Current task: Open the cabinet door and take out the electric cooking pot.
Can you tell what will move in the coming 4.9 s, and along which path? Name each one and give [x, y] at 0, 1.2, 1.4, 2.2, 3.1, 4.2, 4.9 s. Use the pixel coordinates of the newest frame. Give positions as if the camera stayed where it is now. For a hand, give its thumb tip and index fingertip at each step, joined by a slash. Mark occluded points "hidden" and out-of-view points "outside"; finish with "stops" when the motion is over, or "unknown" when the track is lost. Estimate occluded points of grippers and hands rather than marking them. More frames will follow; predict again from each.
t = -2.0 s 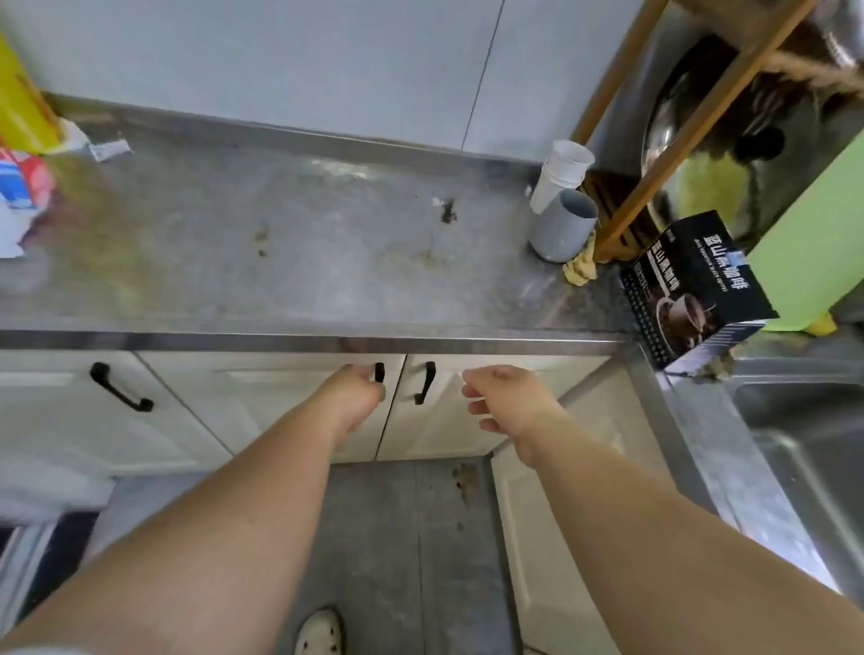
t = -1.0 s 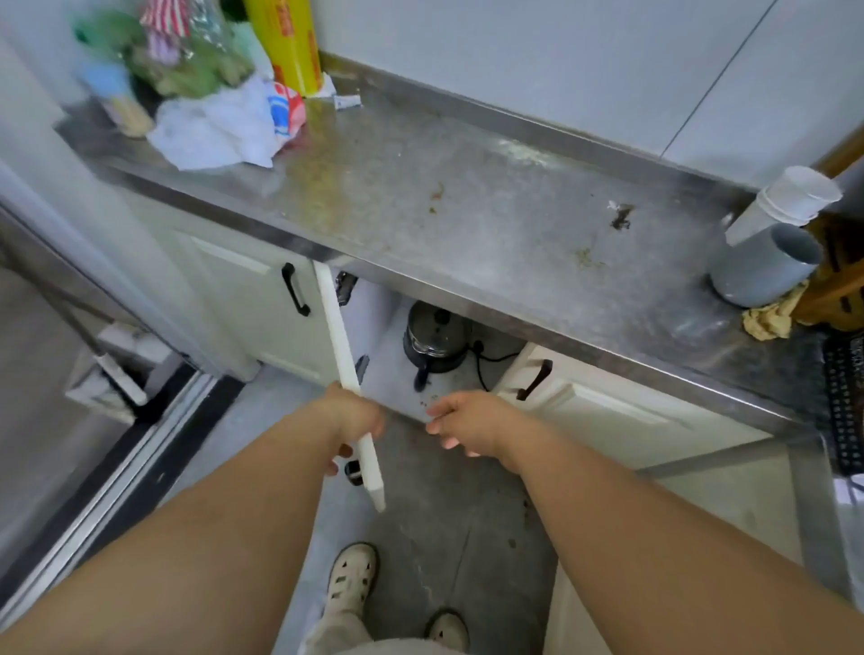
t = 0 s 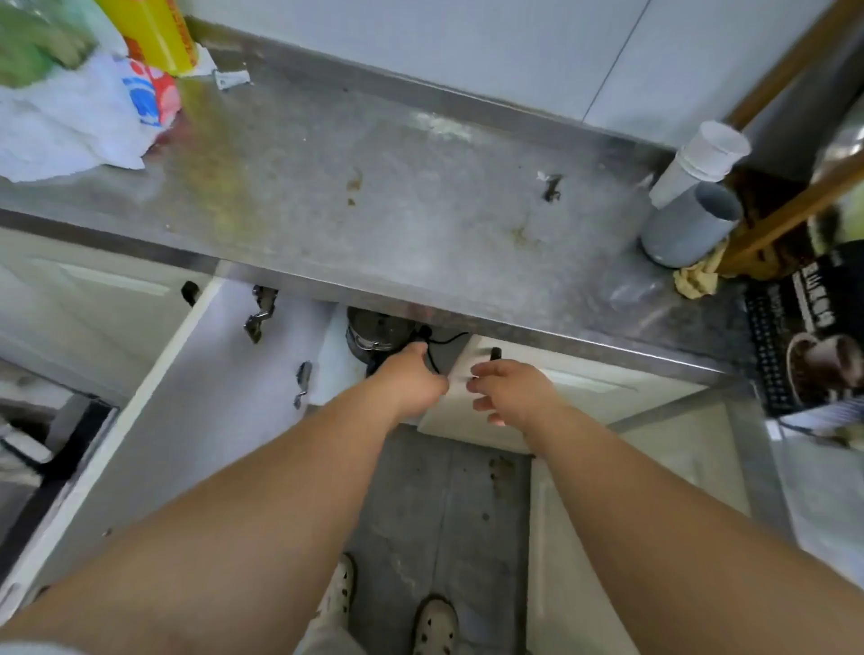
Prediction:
cream cabinet door with black handle: [547, 394] [614, 516] [651, 547] [691, 571] [651, 465] stops
black power cord: [447, 339] [447, 339] [447, 339] [447, 339] [447, 339] [471, 363] [462, 381]
left hand: [442, 378]/[426, 340] [527, 588]/[539, 572] outside/[591, 642] [577, 642]/[595, 572] [367, 396]/[378, 382] [408, 381]/[412, 375] [428, 378]/[428, 373]
right hand: [475, 384]/[466, 372] [569, 543]/[585, 528] [625, 598]/[626, 585] [680, 650]/[743, 610] [471, 419]/[480, 411] [439, 386]/[447, 374] [424, 386]/[423, 391]

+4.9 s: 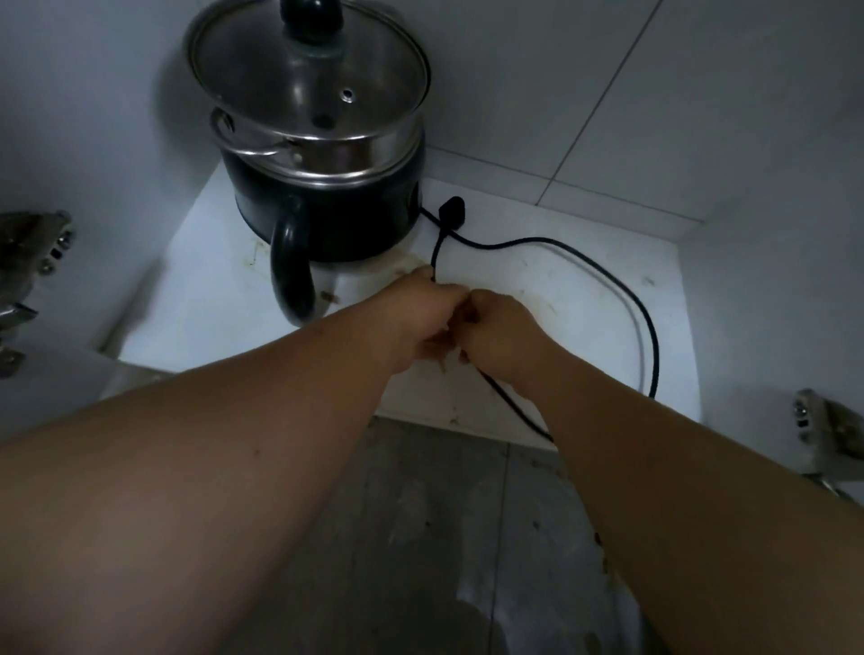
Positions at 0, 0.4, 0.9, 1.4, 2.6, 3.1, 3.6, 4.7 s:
dark green electric cooking pot with glass lid: [321, 135] [321, 135] [321, 135] [321, 135] [467, 240] hidden hidden hidden
black power cord: [540, 317] [463, 365] [444, 371] [464, 387] [516, 392] hidden hidden hidden
left hand: [463, 296]/[462, 287] [419, 321]/[443, 301] [448, 309]/[447, 277] [351, 274]/[335, 248] [313, 353]/[334, 332] unknown
right hand: [452, 321]/[450, 334] [459, 287]/[484, 226] [455, 305]/[450, 304] [476, 279]/[461, 295] [555, 265]/[544, 248] unknown

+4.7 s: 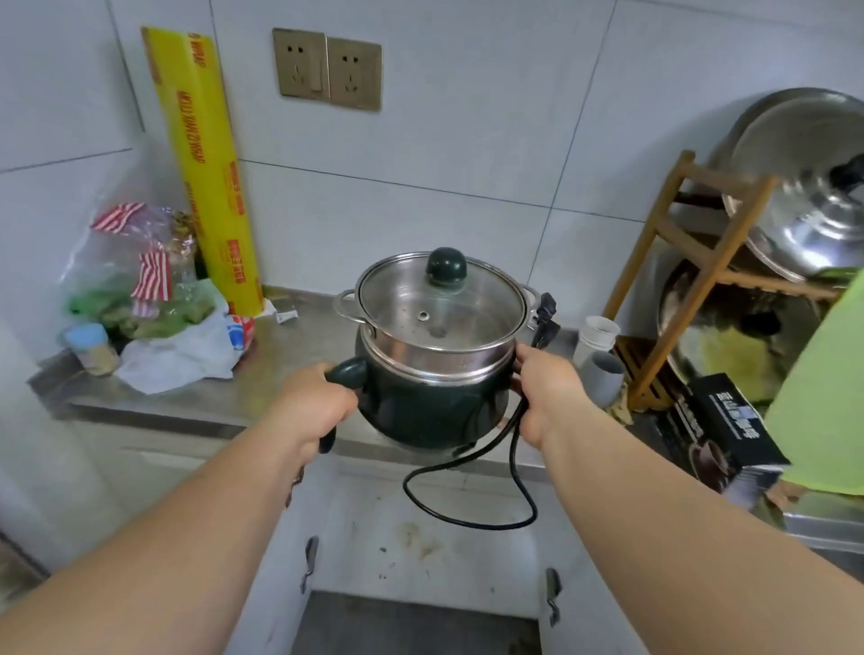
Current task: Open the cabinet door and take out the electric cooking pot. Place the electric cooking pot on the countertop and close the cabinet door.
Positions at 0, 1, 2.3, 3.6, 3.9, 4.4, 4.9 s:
cream cabinet door with black handle: [270, 594] [270, 594] hidden [244, 619] [277, 602] [353, 534] [354, 520]
cream cabinet door with black handle: [587, 608] [587, 608] [587, 608] [587, 608] [587, 608] [587, 608] [643, 621]
dark green electric cooking pot with glass lid: [436, 351] [402, 310] stops
black power cord: [493, 452] [446, 406] [543, 326] [502, 382] stops
left hand: [344, 407]/[357, 387] [363, 356]/[365, 342] [431, 348]/[438, 345] [240, 556]/[236, 536] [258, 559]/[273, 531] [395, 521]/[407, 490] [443, 501]/[442, 487]
right hand: [510, 354]/[488, 351] [452, 321]/[445, 320] [568, 271]/[555, 290] [372, 506]/[368, 522] [309, 601]/[324, 619] [437, 536]/[441, 514] [646, 617]/[669, 595]

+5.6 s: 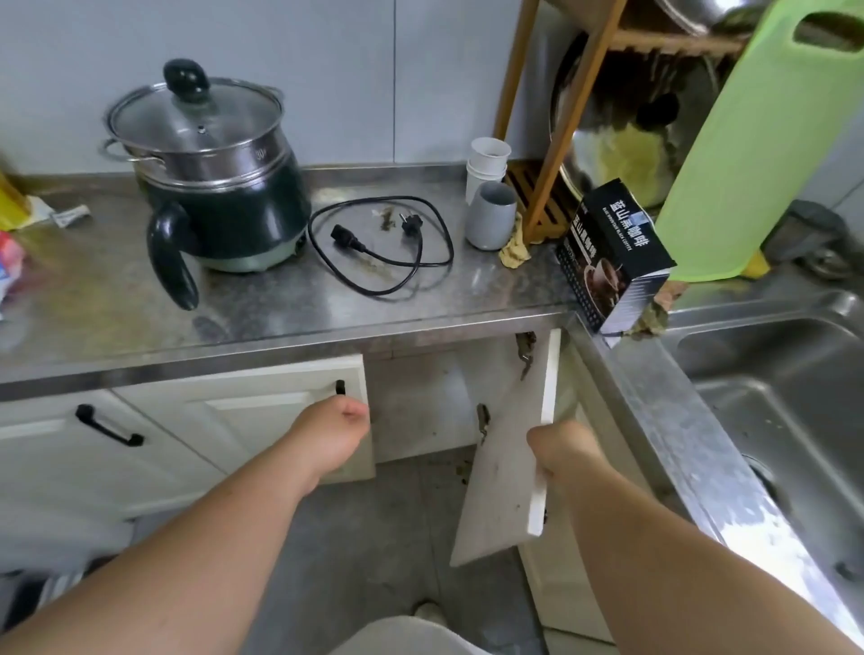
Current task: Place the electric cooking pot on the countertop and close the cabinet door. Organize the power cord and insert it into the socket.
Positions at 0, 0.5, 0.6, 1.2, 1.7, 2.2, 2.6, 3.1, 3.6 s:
cream cabinet door with black handle: [513, 452] [460, 389] [461, 385] [442, 404] stops
dark green electric cooking pot with glass lid: [216, 173] [216, 173] [216, 173] [216, 173] [216, 173] [216, 164] [235, 162] [258, 174] [273, 159]
black power cord: [381, 244] [381, 244] [381, 244] [381, 244] [381, 244] [386, 231] [400, 223] [415, 120] [421, 31]
left hand: [359, 419]/[373, 410] [274, 432]/[284, 413] [265, 434]/[273, 416] [255, 371]/[265, 357] [160, 247]/[118, 228] [210, 232]/[195, 255] [266, 230]/[247, 251] [336, 213]/[333, 231] [373, 214]/[372, 216]
right hand: [539, 438]/[538, 450] [383, 381]/[377, 376] [378, 372]/[370, 362] [365, 318]/[361, 323] [353, 272]/[368, 229] [364, 290]/[362, 246] [386, 243]/[383, 237] [457, 70]/[442, 73] outside

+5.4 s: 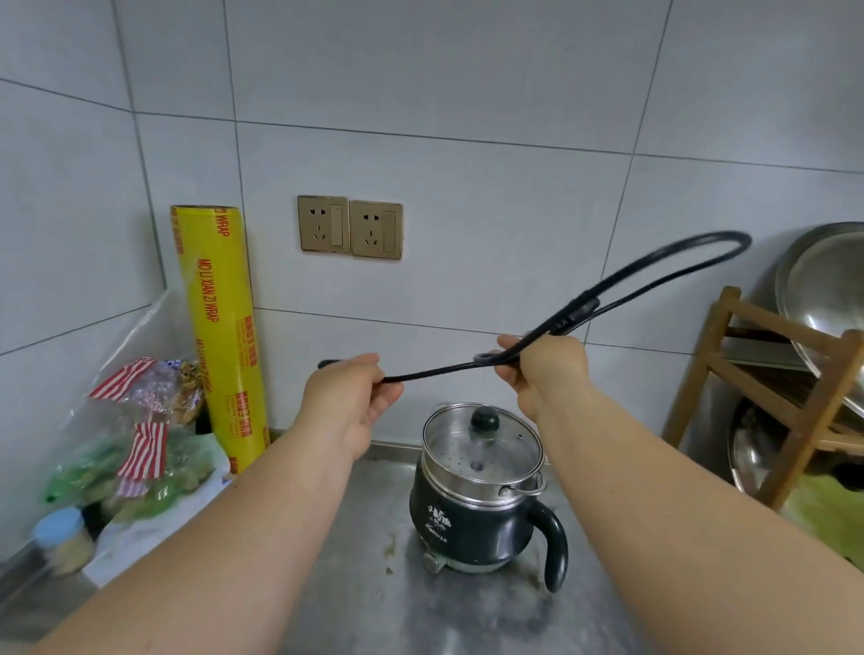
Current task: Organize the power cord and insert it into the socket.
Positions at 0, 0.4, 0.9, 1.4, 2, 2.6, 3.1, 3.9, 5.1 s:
black power cord: [567, 317] [546, 322] [494, 360] [449, 351] [459, 408] [432, 525] [375, 489] [377, 379] [381, 358]
left hand: [377, 376]/[379, 357] [400, 412]/[407, 400] [378, 407]/[382, 398] [215, 259]/[166, 240] [352, 242]/[313, 185] [343, 312]/[334, 305] [376, 303]/[348, 291] [362, 255]/[366, 255] [370, 243]/[370, 267]
right hand: [517, 350]/[515, 337] [524, 377]/[512, 358] [548, 309]/[541, 334] [477, 368]/[467, 373] [435, 323]/[429, 290] [473, 347]/[462, 360] [409, 323]/[413, 323] [376, 255]/[386, 265] [381, 277]/[369, 243]

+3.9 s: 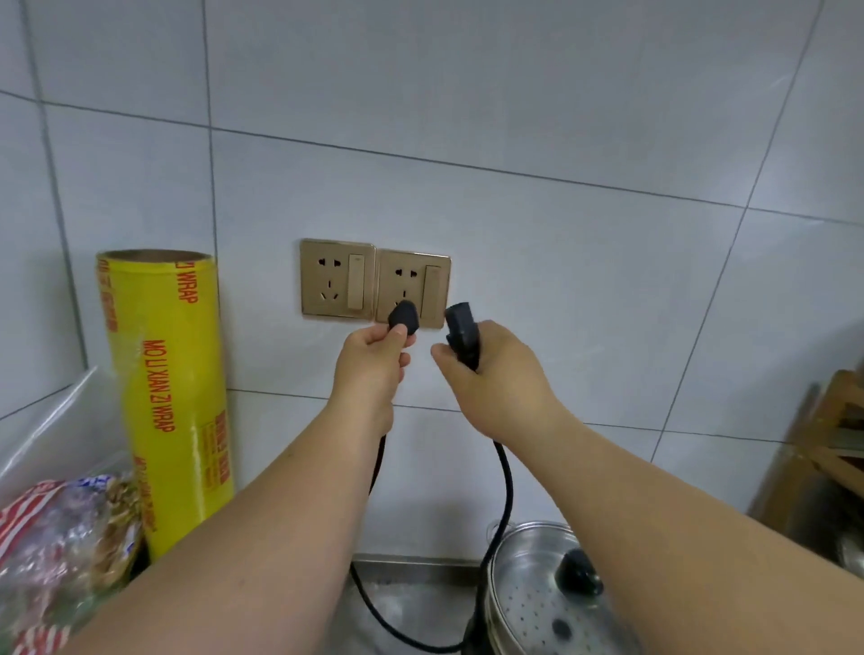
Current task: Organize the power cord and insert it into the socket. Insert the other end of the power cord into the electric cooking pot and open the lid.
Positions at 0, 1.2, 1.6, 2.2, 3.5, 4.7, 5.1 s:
dark green electric cooking pot with glass lid: [556, 601] [556, 601] [556, 601] [556, 601] [556, 601] [537, 641] [523, 630]
black power cord: [432, 527] [425, 478] [424, 476] [420, 483] outside outside outside
left hand: [396, 327]/[398, 324] [404, 308]/[401, 339] [396, 303]/[380, 335] [395, 306]/[374, 332] outside outside outside
right hand: [438, 344]/[448, 355] [426, 362]/[404, 310] [425, 365]/[407, 322] [430, 373]/[416, 346] outside outside outside

